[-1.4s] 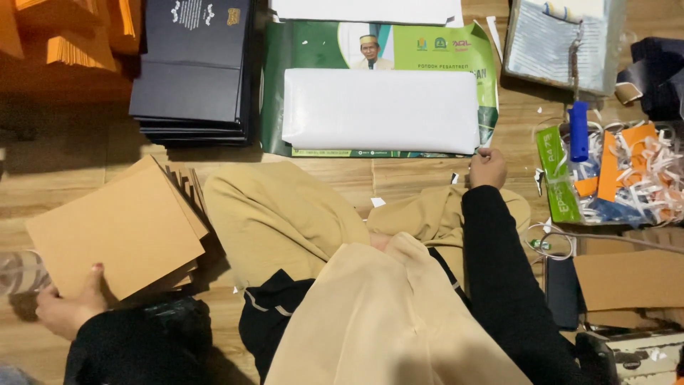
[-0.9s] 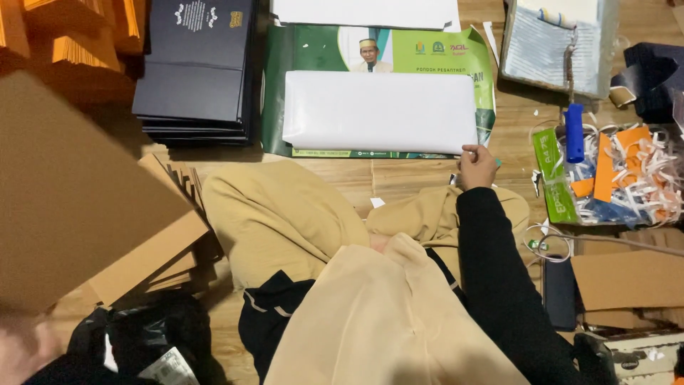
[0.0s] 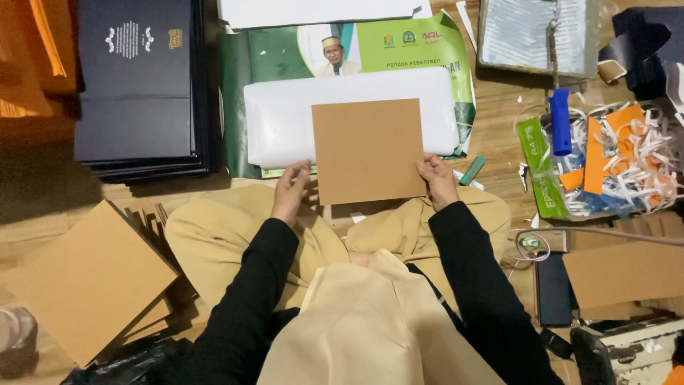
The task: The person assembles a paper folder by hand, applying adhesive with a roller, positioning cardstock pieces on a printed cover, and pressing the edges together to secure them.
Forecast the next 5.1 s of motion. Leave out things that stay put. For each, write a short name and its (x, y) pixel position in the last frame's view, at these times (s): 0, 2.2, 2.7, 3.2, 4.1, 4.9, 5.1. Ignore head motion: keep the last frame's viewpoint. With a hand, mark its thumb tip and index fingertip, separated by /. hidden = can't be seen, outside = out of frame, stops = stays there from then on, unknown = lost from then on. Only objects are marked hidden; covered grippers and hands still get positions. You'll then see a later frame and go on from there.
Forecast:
large brown cardboard panel: (369, 151) (88, 279) stops
narrow brown cardboard piece: (625, 274) hidden hidden (623, 219) (282, 110) stops
left hand: (310, 171)/(311, 163) (104, 271)/(39, 292) (244, 110)/(233, 101) (247, 83)/(242, 99) (253, 87)/(250, 80) (250, 160)/(246, 157) (249, 161)/(247, 157)

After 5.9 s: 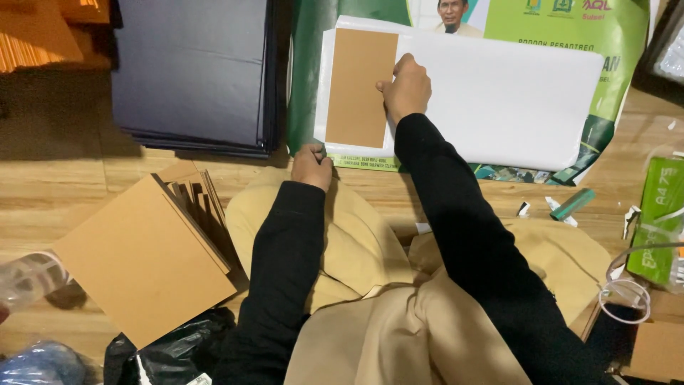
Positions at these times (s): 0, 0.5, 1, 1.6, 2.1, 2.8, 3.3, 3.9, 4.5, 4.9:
left hand: (325, 157)/(319, 149) (318, 130)/(321, 96) (317, 135)/(325, 103) (313, 138)/(326, 104) (314, 137)/(326, 105) (313, 138)/(327, 105) (314, 131)/(328, 108) (330, 132)/(326, 120) (170, 296)/(114, 320) (149, 303)/(84, 327)
right hand: (382, 85)/(398, 76) (383, 87)/(400, 76) (384, 88)/(398, 77) (382, 87)/(398, 77) (378, 88)/(398, 68) (388, 95)/(396, 70) (394, 95)/(395, 77) (559, 170)/(561, 160) (546, 181)/(551, 175) (545, 200)/(547, 192)

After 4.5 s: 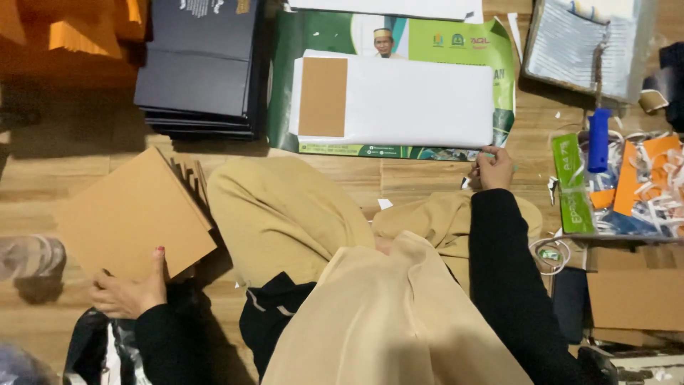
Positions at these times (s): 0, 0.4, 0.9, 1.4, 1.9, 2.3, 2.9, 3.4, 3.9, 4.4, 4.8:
large brown cardboard panel: (134, 222) (132, 226) (61, 226) (379, 129) (396, 149) (420, 122) (400, 108) stops
left hand: (159, 246)/(104, 266) (137, 260)/(69, 285) (4, 320)/(27, 309) (317, 143)/(326, 136) (357, 160)/(354, 155) (357, 123)/(356, 111) (357, 112)/(355, 83) (354, 123)/(355, 89) stops
right hand: (480, 154)/(483, 150) (479, 160)/(479, 155) (468, 158)/(466, 155) (458, 156)/(441, 158) (438, 161)/(442, 156) (461, 143)/(460, 139) (440, 120)/(441, 115) (439, 121)/(439, 117) (438, 121)/(442, 101) stops

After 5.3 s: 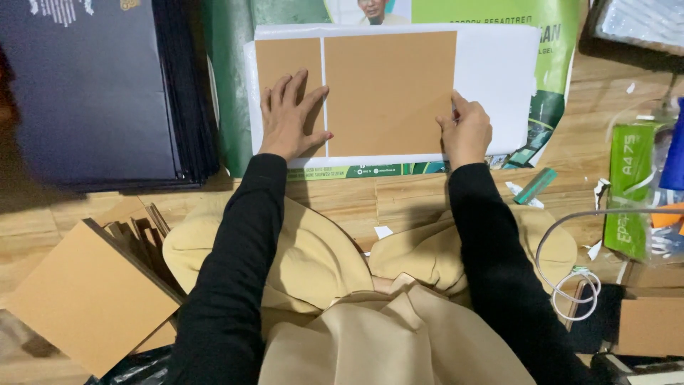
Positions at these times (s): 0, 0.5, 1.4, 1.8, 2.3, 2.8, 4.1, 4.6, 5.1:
narrow brown cardboard piece: (653, 326) (653, 326) (653, 326) (653, 326) (653, 326) (653, 326) hidden hidden outside
left hand: (329, 137)/(326, 91) (328, 134)/(324, 92) (335, 132)/(345, 108) (336, 129)/(345, 110) (127, 290)/(100, 286) (119, 326)/(62, 352) (94, 320)/(27, 348) (62, 328)/outside (190, 271)/(142, 260)
right hand: (441, 118)/(447, 97) (437, 116)/(451, 96) (421, 116)/(422, 102) (409, 150)/(403, 133) (459, 134)/(463, 108) (501, 178)/(490, 161) unknown

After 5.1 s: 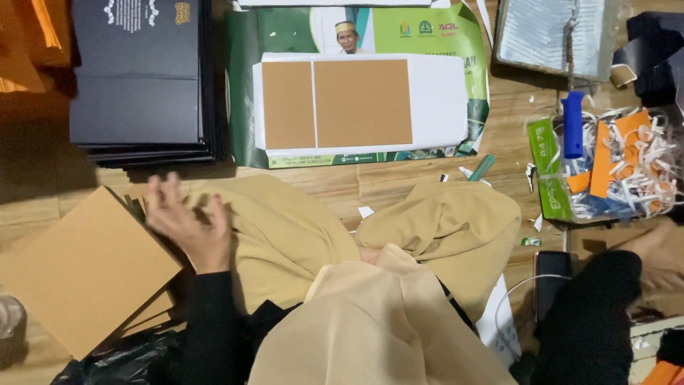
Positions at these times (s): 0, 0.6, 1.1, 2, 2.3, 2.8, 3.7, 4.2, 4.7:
narrow brown cardboard piece: (652, 267) (348, 198) (354, 193) stops
left hand: (210, 195)/(175, 175) (307, 144)/(311, 119) (310, 150)/(310, 125) stops
right hand: (664, 211)/outside (354, 228)/(342, 175) (404, 147)/(412, 132) stops

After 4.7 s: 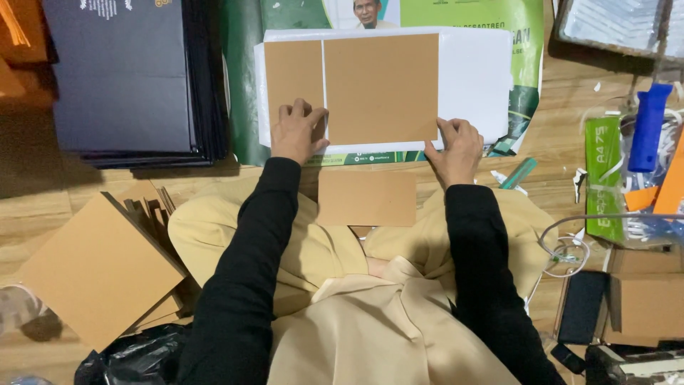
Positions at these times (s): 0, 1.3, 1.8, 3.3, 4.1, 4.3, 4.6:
large brown cardboard panel: (382, 89) (381, 89) (381, 90) (375, 111) stops
narrow brown cardboard piece: (367, 198) (367, 198) (367, 198) (364, 207) (357, 234) (363, 203) (428, 110)
left hand: (326, 142)/(324, 114) (324, 144)/(323, 113) (324, 145)/(323, 114) (332, 202)/(323, 183) (328, 195)/(322, 184) (324, 195)/(311, 174) (331, 194)/(320, 168)
right hand: (427, 143)/(438, 123) (425, 143)/(436, 124) (426, 143)/(436, 125) (387, 216)/(403, 179) (378, 201)/(379, 192) (419, 180)/(413, 174) (467, 143)/(465, 136)

